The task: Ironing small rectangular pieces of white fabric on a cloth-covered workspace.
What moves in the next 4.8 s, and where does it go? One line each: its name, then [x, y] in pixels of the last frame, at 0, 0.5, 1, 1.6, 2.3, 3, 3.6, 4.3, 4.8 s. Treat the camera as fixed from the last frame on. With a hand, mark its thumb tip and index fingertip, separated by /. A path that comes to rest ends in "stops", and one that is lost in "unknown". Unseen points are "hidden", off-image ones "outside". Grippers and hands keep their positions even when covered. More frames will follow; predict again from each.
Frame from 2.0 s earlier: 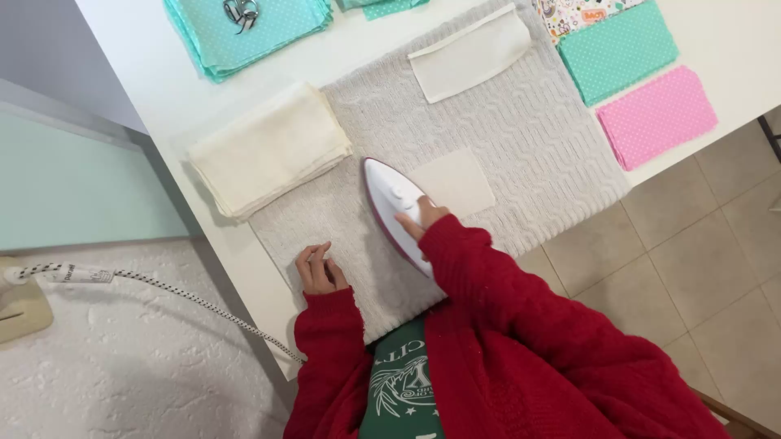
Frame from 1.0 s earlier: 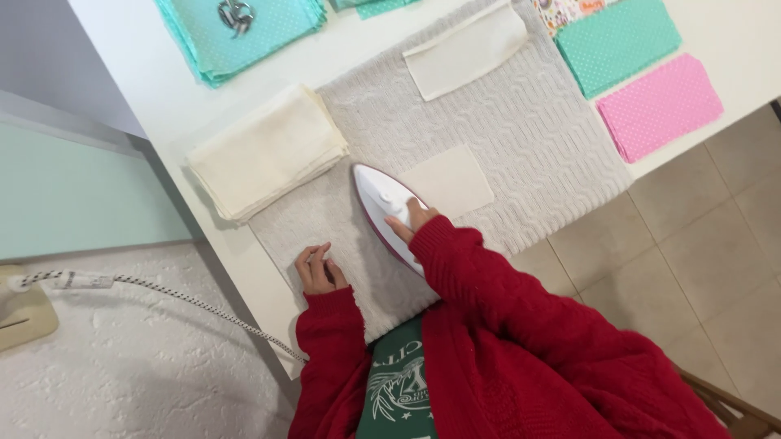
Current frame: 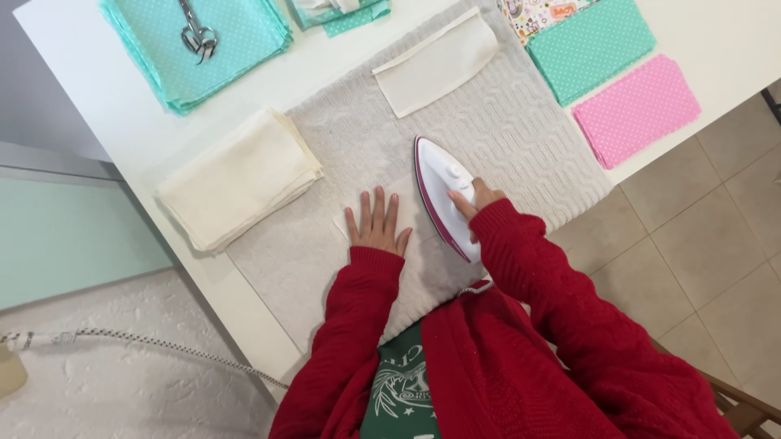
white and magenta iron: [449, 195] [489, 181] [529, 151] [529, 151] [529, 151] [514, 153] [505, 180] [500, 177] [482, 165]
left hand: [409, 227]/[395, 196] [396, 224]/[377, 194] [361, 218]/[343, 210] [357, 216]/[348, 203] [430, 164]/[434, 166] [430, 163]/[435, 166] [434, 163]/[437, 164] [424, 164]/[422, 167] [413, 171]/[414, 175]
right hand: [443, 193]/[466, 192] [487, 177]/[509, 176] [432, 183]/[458, 151] [435, 179]/[426, 163] [446, 160]/[444, 158] [528, 148]/[546, 130] [501, 182]/[522, 171] [501, 182]/[521, 170] [487, 173]/[505, 157]

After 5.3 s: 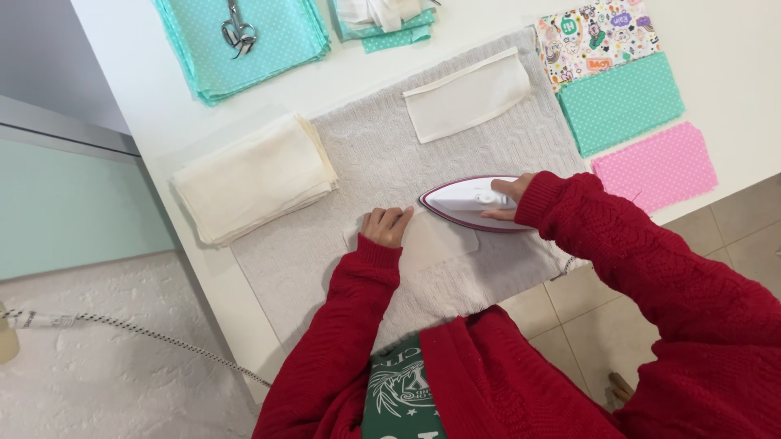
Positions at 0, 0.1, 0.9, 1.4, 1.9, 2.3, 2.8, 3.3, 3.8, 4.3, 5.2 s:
white and magenta iron: [480, 202] [475, 201] [445, 203] [428, 207] [419, 212] [404, 218] [384, 224] [373, 225] stops
small white fabric rectangle: [412, 237] [411, 237] [409, 246] [409, 251] [409, 250] [411, 255] [414, 247] stops
left hand: [409, 210]/[409, 214] [404, 212]/[405, 215] [360, 229]/[365, 231] [346, 236]/[347, 237] [343, 235]/[347, 238] [341, 235]/[345, 240] [304, 251]/[300, 242] [306, 250]/[307, 247] stops
right hand: [486, 215]/[502, 194] [483, 215]/[498, 195] [454, 217]/[464, 195] [440, 222]/[449, 200] [429, 226]/[436, 204] [412, 232]/[420, 210] [391, 236]/[396, 215] [380, 238]/[383, 215] stops

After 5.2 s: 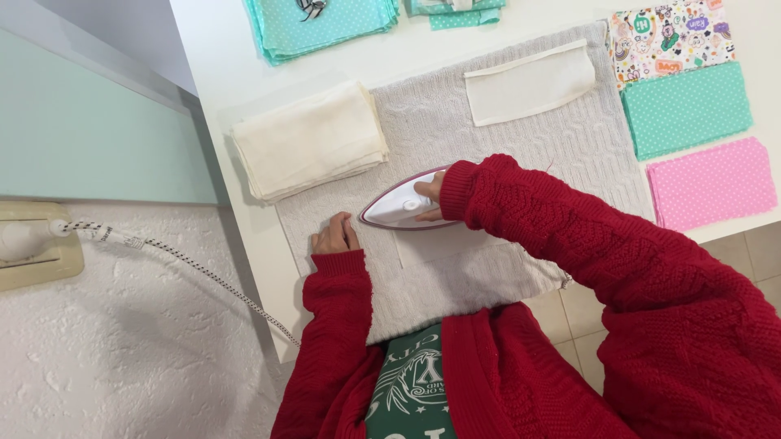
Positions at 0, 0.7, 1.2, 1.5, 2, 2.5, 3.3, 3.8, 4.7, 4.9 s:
white and magenta iron: [415, 204] [467, 188] [524, 179] [547, 180] [461, 199] [416, 232] [409, 242] [406, 240] [429, 227] [459, 222]
left hand: [346, 219]/[348, 215] [419, 237]/[410, 204] [420, 241]/[410, 205] [419, 240]/[409, 205] [417, 241]/[410, 206] [386, 249]/[376, 217] [357, 248]/[351, 224] [356, 248]/[350, 224] [371, 248]/[379, 224] [372, 248]/[378, 223]
right hand: [421, 216]/[424, 195] [463, 192]/[481, 177] [521, 175]/[543, 169] [538, 171]/[564, 165] [453, 197]/[476, 190] [411, 232]/[432, 227] [403, 239]/[426, 235] [400, 238]/[425, 233] [423, 223]/[449, 223] [450, 218]/[477, 218]

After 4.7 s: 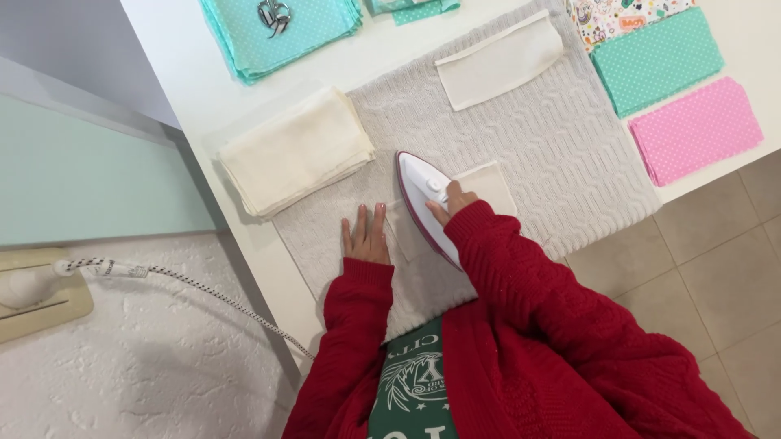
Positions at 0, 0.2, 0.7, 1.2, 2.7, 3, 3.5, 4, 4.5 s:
white and magenta iron: [431, 205] [459, 195] [500, 185] [502, 180] [577, 167] stops
small white fabric rectangle: [450, 211] [450, 211] [450, 211] [450, 211] [486, 187] [508, 162] [424, 203] [431, 221] [437, 216]
left hand: [378, 234]/[382, 209] [379, 233]/[380, 208] [382, 235]/[383, 210] [469, 202]/[460, 161] [501, 169]/[500, 158] [491, 126]/[492, 91] [378, 234]/[363, 227] [393, 254]/[378, 241] [371, 222]/[369, 218]
right hand: [425, 202]/[450, 199] [450, 192]/[476, 190] [498, 172]/[522, 177] [496, 168]/[522, 172] [498, 212]/[519, 170] [514, 239]/[490, 205] [478, 184]/[483, 170] [487, 229]/[493, 196] [473, 175]/[472, 165]

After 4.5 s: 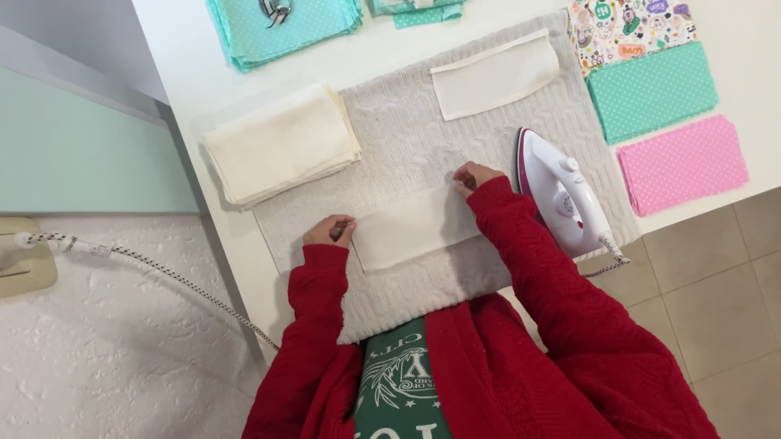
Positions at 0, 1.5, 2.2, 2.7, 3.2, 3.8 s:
white and magenta iron: [560, 191] [560, 191] [536, 182] [511, 180] [492, 173] [464, 174]
left hand: [351, 227]/[350, 223] [445, 183]/[447, 188] [444, 181]/[448, 185] [441, 181]/[446, 183] [419, 191]/[419, 195] [390, 200]/[388, 205]
right hand: [459, 188]/[458, 178] [463, 176]/[461, 181] [535, 184]/[558, 176] [516, 195]/[533, 179] [499, 190]/[515, 170] [470, 189]/[484, 167]

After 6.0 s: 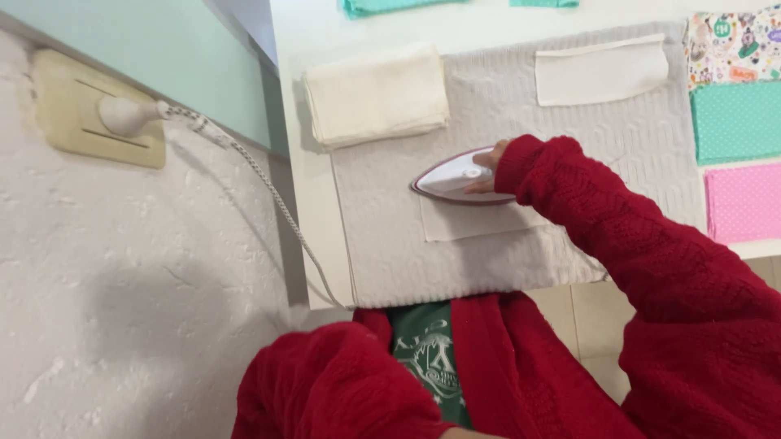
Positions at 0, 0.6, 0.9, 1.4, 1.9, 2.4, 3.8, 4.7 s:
white and magenta iron: [467, 178] [464, 182] [458, 179] [444, 176] [445, 174] [444, 173] [441, 171] [471, 167]
right hand: [467, 188]/[484, 168] [464, 190]/[484, 168] [457, 189]/[478, 167] [441, 186]/[459, 165] [442, 185]/[459, 167] [442, 184]/[458, 165] [436, 181]/[455, 164] [464, 174]/[483, 155]

